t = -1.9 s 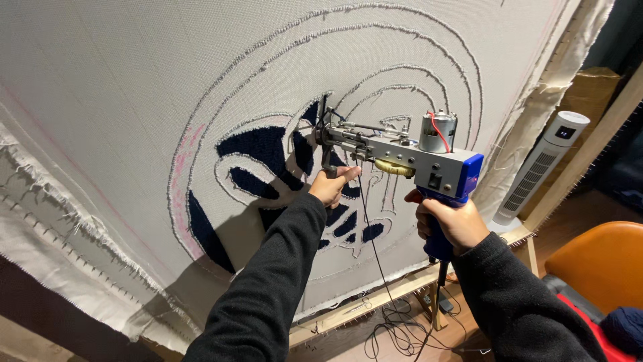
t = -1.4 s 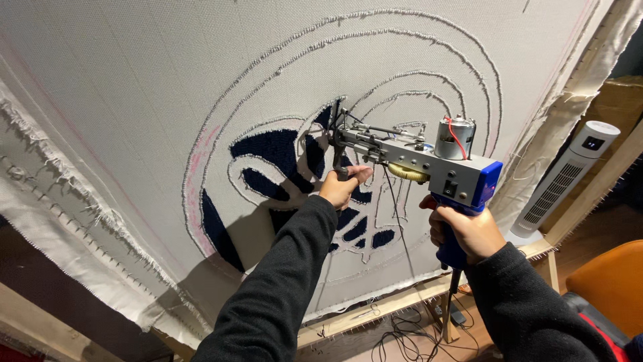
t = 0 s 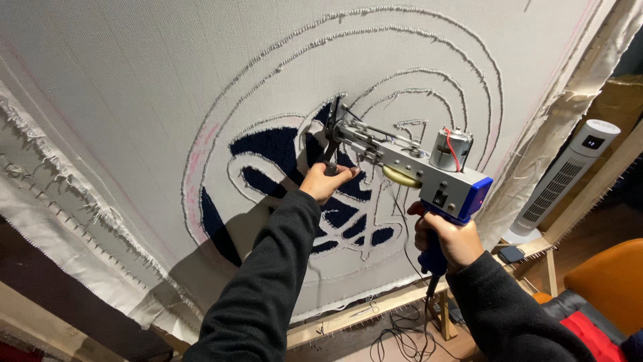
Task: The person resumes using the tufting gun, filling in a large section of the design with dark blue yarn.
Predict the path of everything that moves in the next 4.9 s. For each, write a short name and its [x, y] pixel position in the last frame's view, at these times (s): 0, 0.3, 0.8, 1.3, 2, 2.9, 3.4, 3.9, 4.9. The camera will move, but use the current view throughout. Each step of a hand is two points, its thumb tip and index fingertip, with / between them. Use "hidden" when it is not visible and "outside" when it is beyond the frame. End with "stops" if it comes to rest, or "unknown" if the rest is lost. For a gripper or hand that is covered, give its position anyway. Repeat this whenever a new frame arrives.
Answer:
silver and blue tufting gun: [425, 174] [425, 172] [427, 163] [430, 153] [463, 179] [501, 191] [508, 195] [478, 195] [457, 190]
left hand: [357, 181]/[347, 180] [357, 177]/[350, 176] [357, 170]/[349, 168] [357, 167]/[347, 166] [391, 178]/[394, 167] [416, 193]/[419, 194] [417, 193]/[415, 193] [402, 213]/[395, 211] [395, 217]/[392, 212]
right hand: [412, 226]/[415, 230] [415, 226]/[420, 233] [418, 218]/[423, 224] [422, 210]/[427, 220] [473, 234]/[447, 214] [506, 260]/[477, 228] [511, 263]/[480, 232] [487, 261]/[460, 237] [467, 255]/[444, 232]

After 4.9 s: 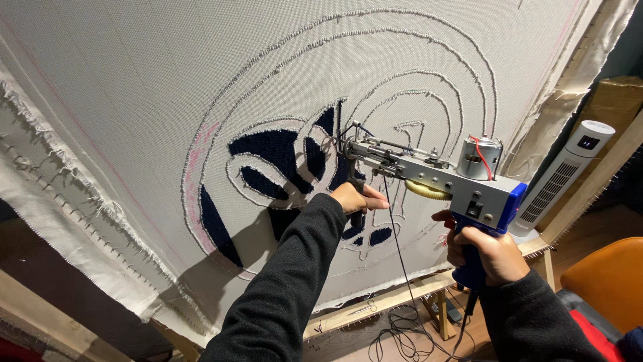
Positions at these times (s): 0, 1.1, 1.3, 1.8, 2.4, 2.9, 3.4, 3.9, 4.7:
silver and blue tufting gun: [449, 183] [426, 163] [426, 161] [417, 166] [418, 161] [423, 148] [436, 152] [471, 168] [469, 185]
left hand: [390, 210]/[387, 206] [378, 180]/[370, 168] [378, 180]/[370, 169] [367, 164]/[369, 178] [365, 159]/[364, 173] [366, 153]/[361, 163] [376, 160]/[375, 153] [400, 172]/[401, 170] [408, 192]/[401, 189]
right hand: [457, 244]/[436, 223] [428, 222]/[419, 210] [425, 217]/[418, 210] [422, 213]/[413, 209] [422, 207]/[415, 206] [419, 204]/[423, 209] [432, 212]/[437, 220] [480, 239]/[461, 215] [472, 248]/[468, 250]

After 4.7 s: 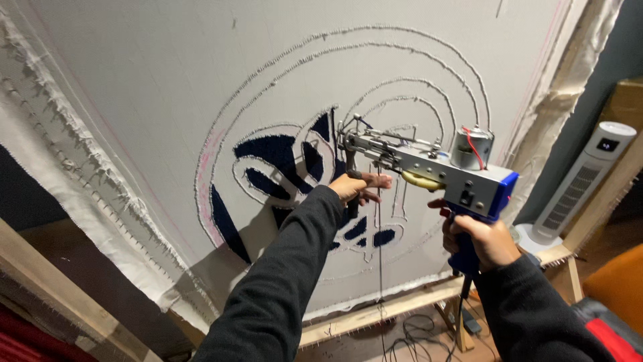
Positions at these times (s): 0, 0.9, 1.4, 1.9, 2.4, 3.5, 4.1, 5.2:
silver and blue tufting gun: [442, 174] [437, 183] [432, 180] [421, 172] [394, 163] [401, 158] [404, 150] [418, 145]
left hand: [390, 184]/[389, 183] [387, 191]/[387, 192] [383, 193]/[382, 196] [379, 186]/[375, 190] [363, 168]/[361, 170] [361, 162]/[359, 161] [362, 155]/[360, 153] [365, 152]/[370, 145]
right hand: [440, 229]/[437, 231] [442, 236]/[445, 240] [432, 231]/[438, 238] [423, 223]/[417, 216] [398, 202]/[405, 207] [398, 200]/[402, 208] [401, 193]/[402, 201] [415, 190]/[415, 195]

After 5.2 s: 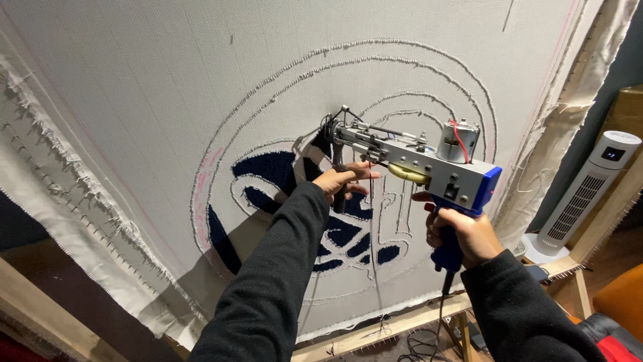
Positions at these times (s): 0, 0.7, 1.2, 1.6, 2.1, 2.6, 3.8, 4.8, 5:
silver and blue tufting gun: [429, 170] [471, 184] [448, 204] [442, 203] [428, 195] [410, 184] [422, 171] [461, 183] [474, 187]
left hand: [371, 175]/[376, 166] [395, 189]/[397, 185] [395, 222]/[394, 218] [390, 222]/[388, 219] [383, 210]/[383, 207] [373, 191]/[371, 190] [373, 176]/[374, 172] [392, 188]/[396, 183] [398, 189]/[406, 180]
right hand: [428, 221]/[428, 227] [466, 247]/[461, 247] [456, 266]/[438, 243] [451, 266]/[435, 246] [433, 255]/[423, 242] [410, 235]/[408, 234] [418, 221]/[423, 225] [463, 243]/[454, 226] [480, 252]/[458, 223]

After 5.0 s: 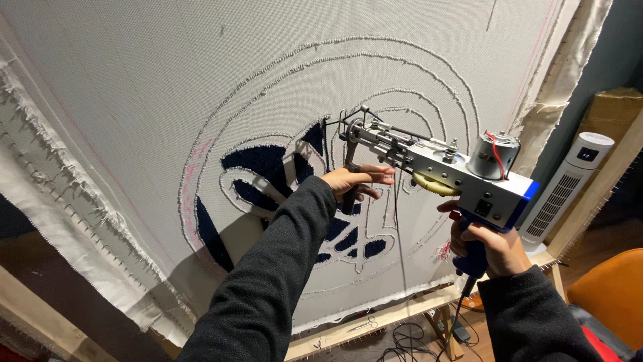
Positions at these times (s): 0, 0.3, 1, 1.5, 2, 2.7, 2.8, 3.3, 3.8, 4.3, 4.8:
silver and blue tufting gun: [457, 180] [456, 184] [489, 208] [484, 215] [493, 222] [483, 218] [482, 216] stops
left hand: [386, 181]/[394, 174] [393, 186]/[398, 178] [405, 215]/[408, 215] [391, 228]/[385, 227] [327, 134]/[321, 138] [329, 135]/[324, 127] [325, 130]/[323, 130] [334, 141]/[324, 129] [340, 149]/[330, 152] [342, 150]/[333, 155] [330, 123]/[328, 124]
right hand: [461, 241]/[442, 214] [463, 250]/[447, 222] [500, 267]/[470, 240] [491, 274]/[463, 247] [496, 284]/[469, 254] [489, 278]/[466, 258] [489, 278]/[493, 269] [487, 271]/[459, 249] stops

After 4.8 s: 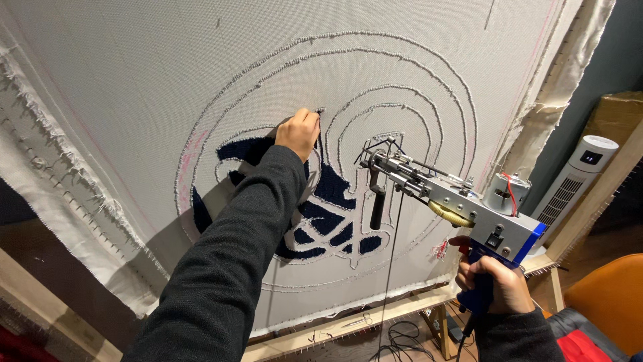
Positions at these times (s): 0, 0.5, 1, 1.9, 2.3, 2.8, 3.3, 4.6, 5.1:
silver and blue tufting gun: [471, 212] [473, 216] [468, 213] [466, 211] [447, 199] [443, 201] [438, 198] [414, 174] [386, 162]
left hand: [322, 119]/[320, 120] [314, 135]/[315, 134] [318, 161]/[319, 147] [332, 188]/[320, 201] [371, 201]/[375, 197] [379, 210]/[380, 213] [375, 213]/[374, 215] [363, 182]/[358, 191] [350, 164]/[345, 175]
right hand: [474, 272]/[449, 248] [476, 276]/[452, 251] [473, 275]/[449, 250] [472, 276]/[448, 249] [458, 265]/[434, 239] [454, 263]/[431, 239] [449, 261]/[426, 235] [417, 232]/[406, 213] [383, 211]/[386, 214]

